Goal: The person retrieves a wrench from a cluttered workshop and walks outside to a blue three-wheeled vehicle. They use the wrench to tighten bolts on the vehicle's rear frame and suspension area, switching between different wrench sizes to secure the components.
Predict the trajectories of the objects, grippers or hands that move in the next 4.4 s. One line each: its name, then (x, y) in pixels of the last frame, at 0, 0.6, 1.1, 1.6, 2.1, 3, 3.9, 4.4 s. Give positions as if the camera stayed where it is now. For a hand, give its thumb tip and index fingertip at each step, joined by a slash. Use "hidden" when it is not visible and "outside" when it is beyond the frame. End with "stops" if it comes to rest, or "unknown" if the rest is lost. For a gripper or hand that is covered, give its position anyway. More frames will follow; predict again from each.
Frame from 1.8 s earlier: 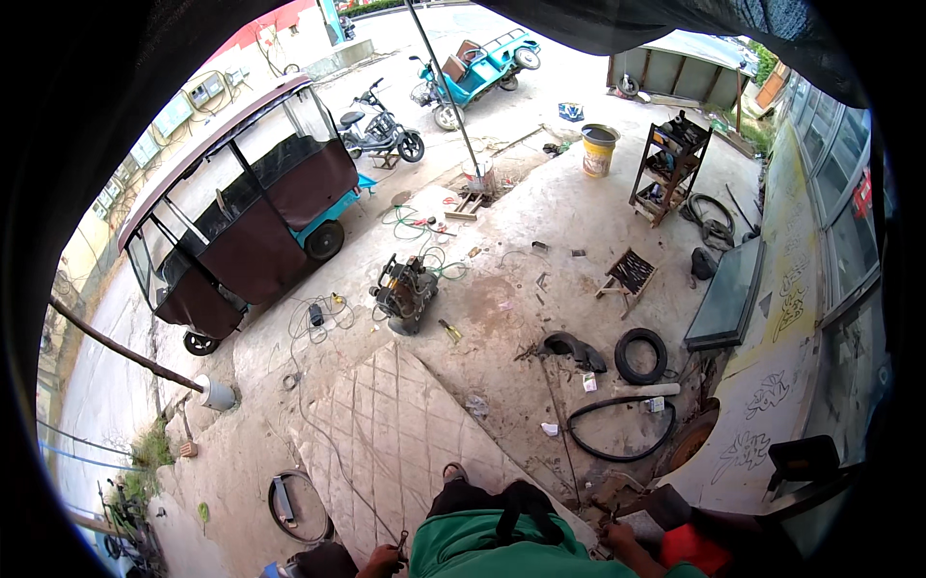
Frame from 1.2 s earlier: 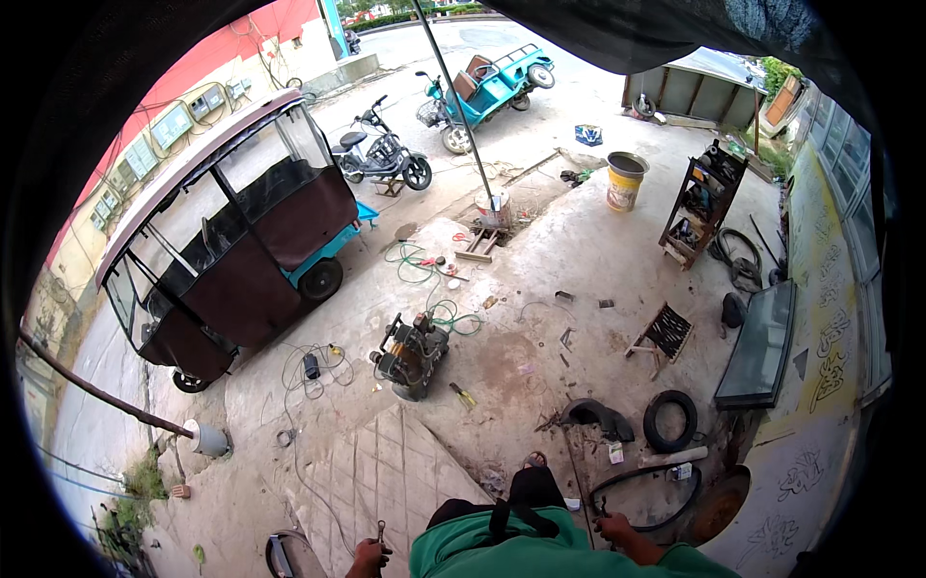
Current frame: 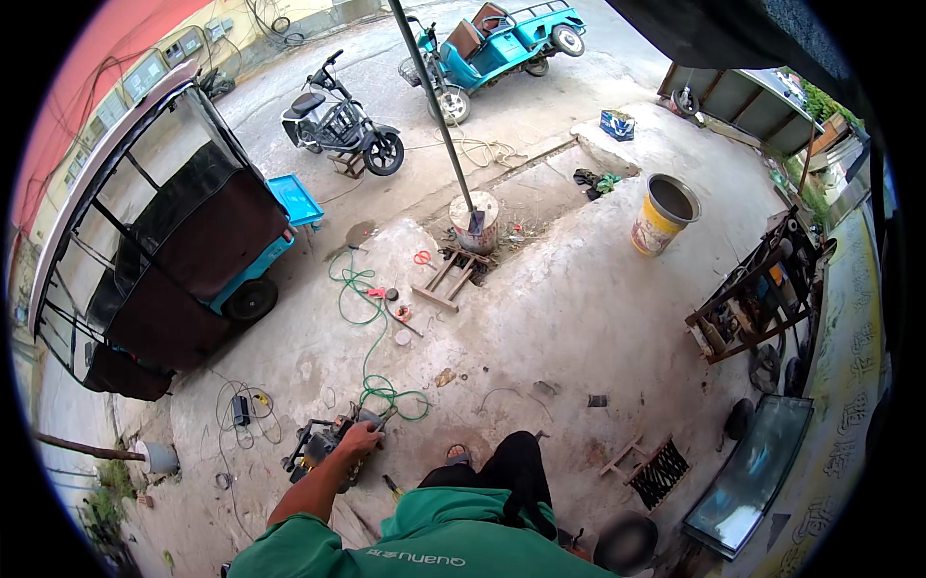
wooden folding stool with black straps: (451, 276) (451, 276) (451, 276) (451, 276) (461, 285) (473, 279) (530, 167) (540, 104)
long offset ring wrench: (379, 426) (442, 355) (465, 290) (475, 273) (469, 282) (480, 284) hidden hidden
bunch of ring and open-end wrenches: (574, 542) (645, 352) (604, 234) (555, 260) (555, 229) (556, 240) (550, 148) (563, 93)
left hand: (391, 438)/(387, 439) (450, 359)/(449, 367) (473, 284)/(475, 290) (479, 275)/(475, 280) (473, 283)/(467, 285) (486, 283)/(479, 286) (525, 183)/(524, 192) (520, 115)/(521, 119)
right hand: (576, 548)/(572, 549) (637, 348)/(633, 349) (598, 227)/(593, 229) (548, 258)/(544, 262) (552, 231)/(546, 233) (551, 241)/(547, 243) (544, 143)/(542, 151) (555, 91)/(556, 95)

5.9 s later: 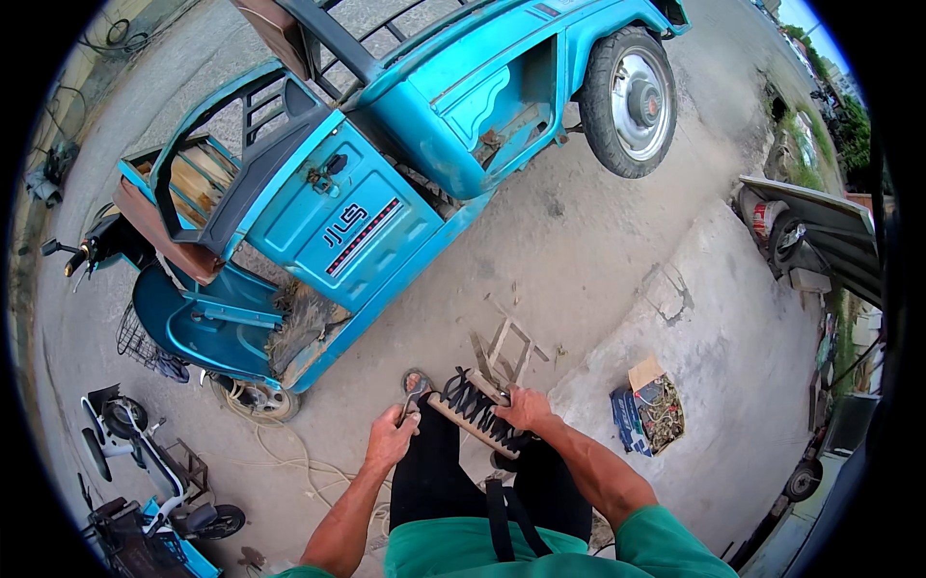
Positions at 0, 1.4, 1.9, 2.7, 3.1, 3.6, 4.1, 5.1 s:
long offset ring wrench: (405, 410) (458, 290) (483, 197) (475, 167) (473, 163) (457, 186) (473, 188) (489, 191)
bunch of ring and open-end wrenches: (506, 400) (479, 312) (518, 263) (517, 254) (510, 166) (502, 155) (505, 162) hidden
left hand: (416, 419)/(415, 417) (460, 288)/(462, 290) (488, 202)/(480, 198) (480, 173)/(467, 174) (477, 171)/(465, 174) (460, 217)/(442, 212) (465, 219)/(467, 221) (470, 214)/(482, 226)
right hand: (497, 412)/(513, 400) (477, 321)/(483, 322) (506, 267)/(503, 272) (506, 259)/(503, 261) (496, 163)/(490, 167) (485, 151)/(482, 157) (487, 150)/(484, 157) (532, 106)/(523, 118)

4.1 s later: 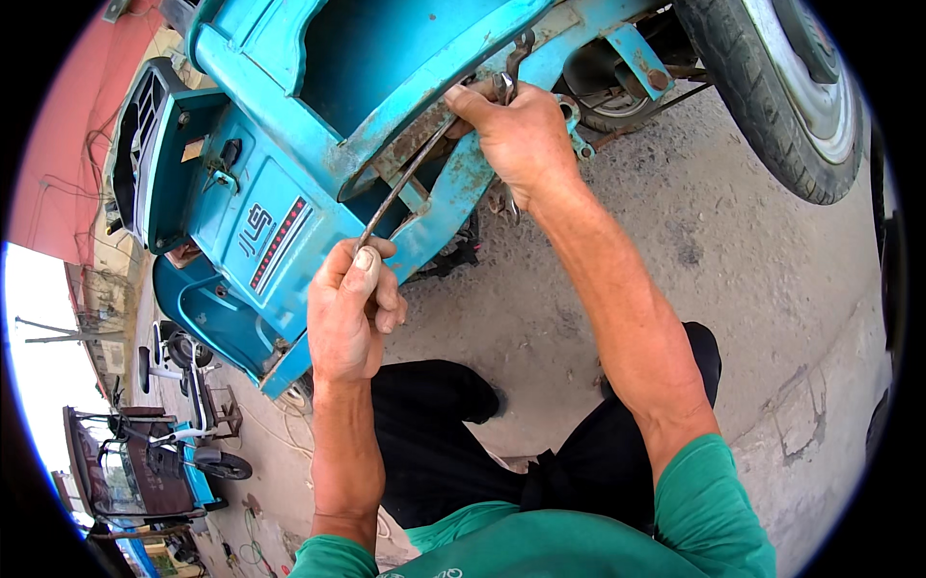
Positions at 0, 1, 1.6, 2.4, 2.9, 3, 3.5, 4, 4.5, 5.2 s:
long offset ring wrench: (404, 176) (408, 181) (493, 147) (405, 207) (390, 218) (367, 228) (363, 237) (397, 273) (338, 69) (599, 199)
bunch of ring and open-end wrenches: (511, 123) hidden hidden hidden hidden hidden (591, 79) (589, 68) (585, 78) (628, 232)
left hand: (360, 246)/(391, 248) (353, 234)/(380, 266) (533, 108)/(588, 157) (379, 277)/(394, 268) (366, 254)/(394, 240) (347, 259)/(360, 253) (326, 309)/(348, 294) (358, 425)/(380, 396) (326, 189)/(375, 143) (406, 61)/(415, 29)
right hand: (452, 94)/(458, 112) outside/(533, 20) outside/(535, 23) outside/(539, 17) outside/(540, 18) outside/(532, 20) outside/(545, 13) outside/(530, 16) outside/(535, 20) (590, 163)/(569, 165)

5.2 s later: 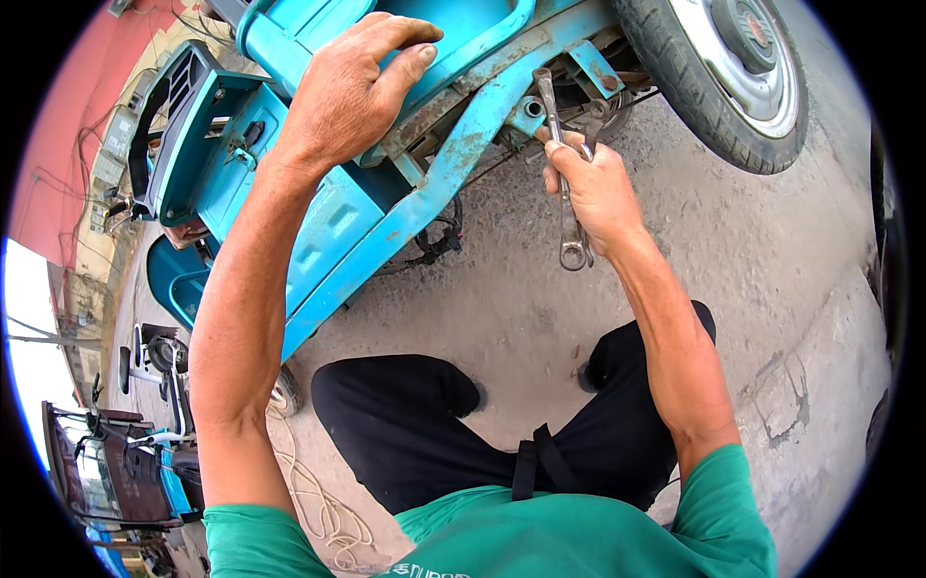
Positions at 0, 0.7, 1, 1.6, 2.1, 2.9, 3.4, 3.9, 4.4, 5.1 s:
long offset ring wrench: (560, 171) (522, 152) (530, 93) (478, 139) (417, 168) (496, 162) (527, 69) (437, 171) (506, 159) (423, 165)
bunch of ring and open-end wrenches: (584, 195) (543, 153) (543, 160) (495, 180) (425, 178) (514, 175) (549, 136) (435, 194) (525, 175) (423, 186)
left hand: (429, 60)/(431, 42) (439, 70)/(437, 55) (441, 72)/(438, 57) (442, 70)/(438, 55) (442, 72)/(438, 66) (447, 71)/(441, 58) (446, 84)/(438, 80) (449, 94)/(441, 90) (443, 72)/(438, 58) (448, 73)/(442, 59)
right hand: (551, 142)/(537, 148) (495, 136)/(507, 158) (492, 77)/(498, 87) (455, 112)/(454, 129) (413, 149)/(438, 142) (473, 146)/(478, 165) (500, 91)/(514, 97) (414, 174)/(432, 171) (476, 148)/(472, 164) (405, 171)/(420, 171)

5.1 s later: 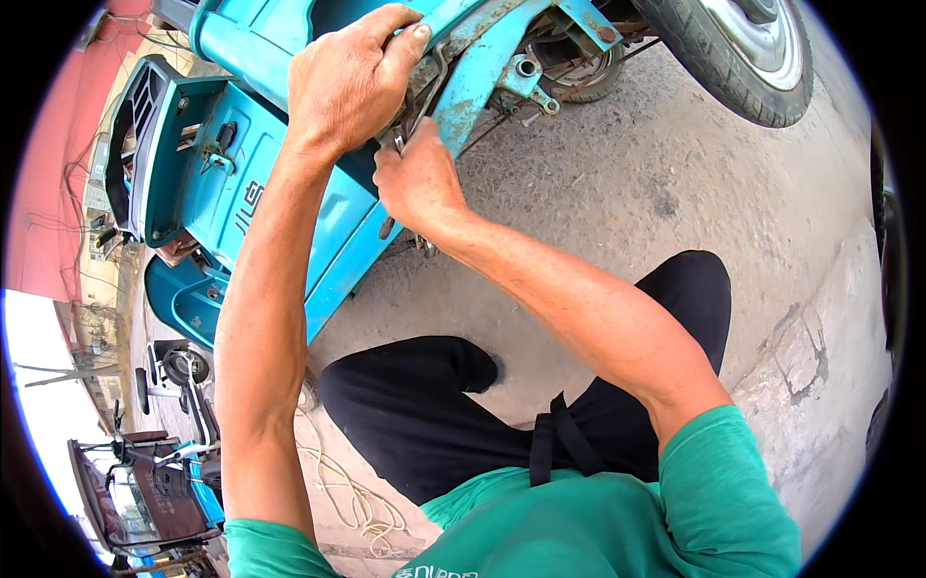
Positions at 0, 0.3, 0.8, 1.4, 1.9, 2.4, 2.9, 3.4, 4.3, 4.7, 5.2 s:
long offset ring wrench: (409, 139) (441, 144) (492, 143) (439, 109) (452, 148) (538, 31) (412, 141) (507, 126) (550, 23) (412, 132) (483, 153)
bunch of ring and open-end wrenches: (412, 162) (444, 169) (522, 159) (473, 167) (470, 175) (584, 113) (436, 170) (541, 133) (599, 91) (441, 166) (519, 170)
right hand: (390, 148)/(408, 146) (416, 151)/(427, 166) (476, 133)/(462, 140) (432, 89)/(421, 110) (428, 159)/(434, 180) (505, 32)/(466, 65) (388, 156)/(407, 177) (473, 125)/(466, 142) (518, 51)/(482, 102) (370, 148)/(393, 162) (449, 168)/(457, 180)

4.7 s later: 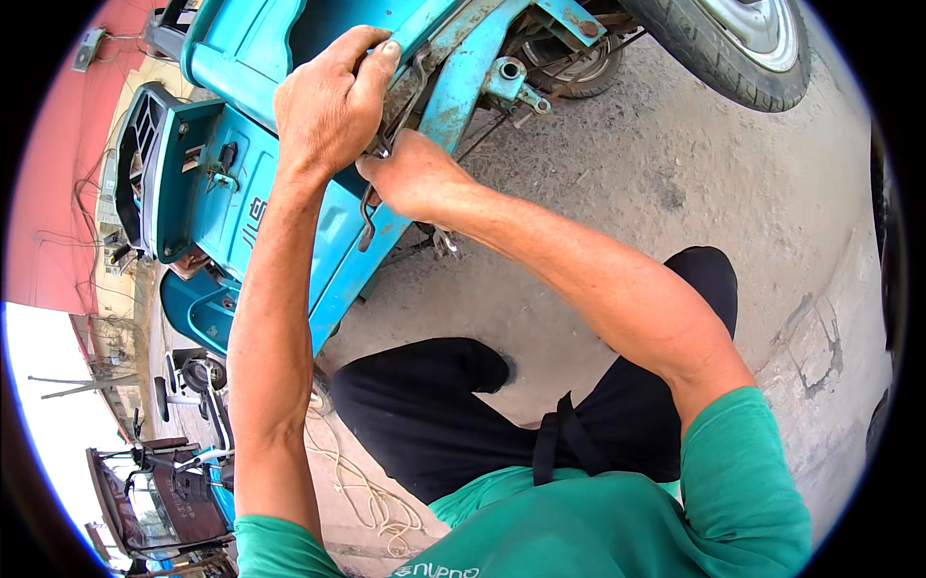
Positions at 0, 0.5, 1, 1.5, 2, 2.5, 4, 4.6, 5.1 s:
long offset ring wrench: (385, 153) (454, 164) (489, 131) (523, 17) (407, 195) (522, 281) (553, 324) stops
bunch of ring and open-end wrenches: (412, 185) (491, 179) (516, 147) (553, 101) (433, 215) (544, 290) (579, 328) stops
left hand: (389, 56)/(386, 45) (396, 53)/(388, 44) (399, 54)/(386, 45) (405, 52)/(390, 38) (399, 47)/(392, 44) (400, 49)/(390, 46) (451, 9)/(413, 48) (459, 38)/(449, 78) (486, 83)/(435, 79)
right hand: (361, 162)/(386, 174) (440, 177)/(450, 188) (455, 126)/(437, 139) (468, 39)/(441, 89) (395, 209)/(417, 212) (518, 296)/(535, 287) (416, 60)/(437, 60) (442, 104)/(453, 100) (584, 320)/(583, 313)

